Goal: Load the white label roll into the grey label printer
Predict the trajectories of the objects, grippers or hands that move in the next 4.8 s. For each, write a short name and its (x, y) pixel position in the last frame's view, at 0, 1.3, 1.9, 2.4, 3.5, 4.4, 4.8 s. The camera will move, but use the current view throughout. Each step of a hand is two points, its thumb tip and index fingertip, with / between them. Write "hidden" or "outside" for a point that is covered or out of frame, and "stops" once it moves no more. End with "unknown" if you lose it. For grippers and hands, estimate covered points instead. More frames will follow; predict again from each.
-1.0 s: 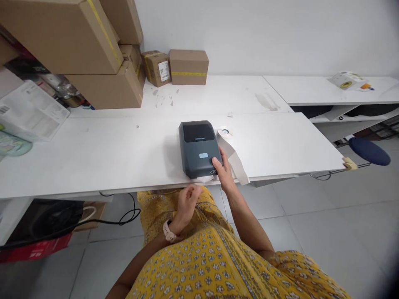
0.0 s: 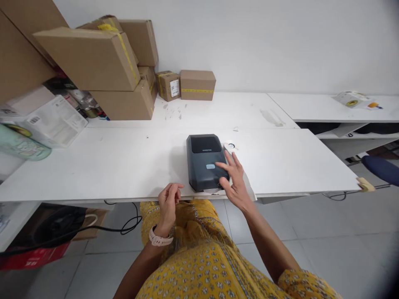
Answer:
thin white label roll: hidden (205, 158) (235, 144) (255, 164) (248, 165) stops
thick white label roll: (232, 150) (232, 150) (232, 150) (232, 150) hidden (204, 154) (204, 154)
left hand: (177, 183)/(183, 189) (189, 160)/(190, 153) stops
right hand: (219, 177)/(215, 165) (203, 157)/(197, 161) (237, 155)/(227, 142) (255, 164)/(252, 159) unknown

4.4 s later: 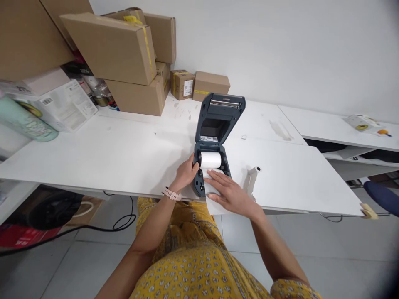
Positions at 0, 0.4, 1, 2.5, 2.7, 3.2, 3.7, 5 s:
grey label printer: (214, 147) (214, 147) (214, 147) (214, 166) (215, 166) (214, 166) (216, 166) (216, 149)
left hand: (197, 163)/(197, 153) (197, 163)/(196, 155) (198, 162)/(196, 154) (209, 178)/(199, 164) (206, 184)/(196, 169) (226, 205)/(223, 200) (203, 197)/(198, 208) (196, 161)/(193, 155)
right hand: (209, 195)/(203, 178) (206, 205)/(201, 183) (210, 211)/(203, 187) (227, 180)/(233, 165) (229, 179)/(233, 165) (230, 179)/(233, 165) (222, 183)/(216, 177) (248, 104)/(246, 94)

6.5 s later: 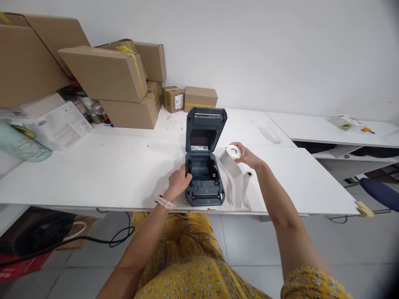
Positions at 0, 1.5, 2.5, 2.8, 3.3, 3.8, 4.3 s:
thin white label roll: (246, 181) (203, 176) stops
left hand: (186, 175)/(186, 167) (190, 173)/(188, 162) (191, 172)/(189, 162) (191, 172)/(189, 162) (193, 172)/(189, 162) (194, 172)/(190, 162) (202, 183)/(185, 166)
right hand: (231, 161)/(229, 147) (199, 177)/(193, 174) (208, 190)/(197, 186) (208, 201)/(196, 193) (206, 202)/(196, 194) (206, 201)/(197, 195) (229, 149)/(226, 136)

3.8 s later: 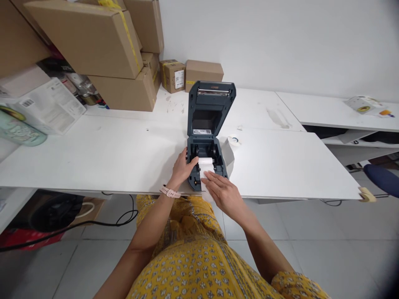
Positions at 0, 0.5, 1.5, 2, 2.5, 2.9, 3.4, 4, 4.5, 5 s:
grey label printer: (207, 140) (207, 140) (207, 160) (208, 159) (208, 159) (208, 159) (210, 157) (207, 140) stops
thin white label roll: (206, 162) (206, 162) (206, 162) (206, 162) (206, 162) (206, 162) (206, 162) (206, 162) (205, 162) (254, 164)
left hand: (197, 157)/(192, 147) (205, 169)/(187, 151) (201, 173)/(187, 159) (199, 176)/(191, 162) (218, 191)/(220, 202) (212, 199)/(211, 210) (184, 167)/(188, 155) (198, 153)/(190, 145) (190, 159)/(189, 144) (189, 159)/(186, 141)
right hand: (209, 187)/(200, 180) (238, 131)/(235, 116) (220, 177)/(229, 158) (220, 176)/(228, 161) unknown

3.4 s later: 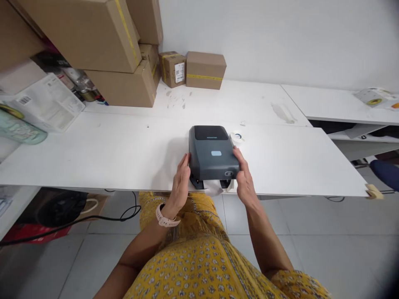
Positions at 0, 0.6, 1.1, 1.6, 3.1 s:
grey label printer: (212, 155) (209, 137) stops
thin white label roll: (207, 160) (207, 160) (207, 160) (258, 161) (245, 179)
thick white label roll: (236, 141) (236, 141) (236, 141) (236, 141) (206, 148)
left hand: (185, 166)/(190, 153) (200, 150)/(191, 142) (192, 157)/(190, 141) (191, 156)/(187, 138) (192, 156)/(185, 139)
right hand: (237, 171)/(232, 150) (230, 96)/(228, 84) (204, 161)/(197, 157) (258, 164)/(257, 154) (200, 162)/(196, 146)

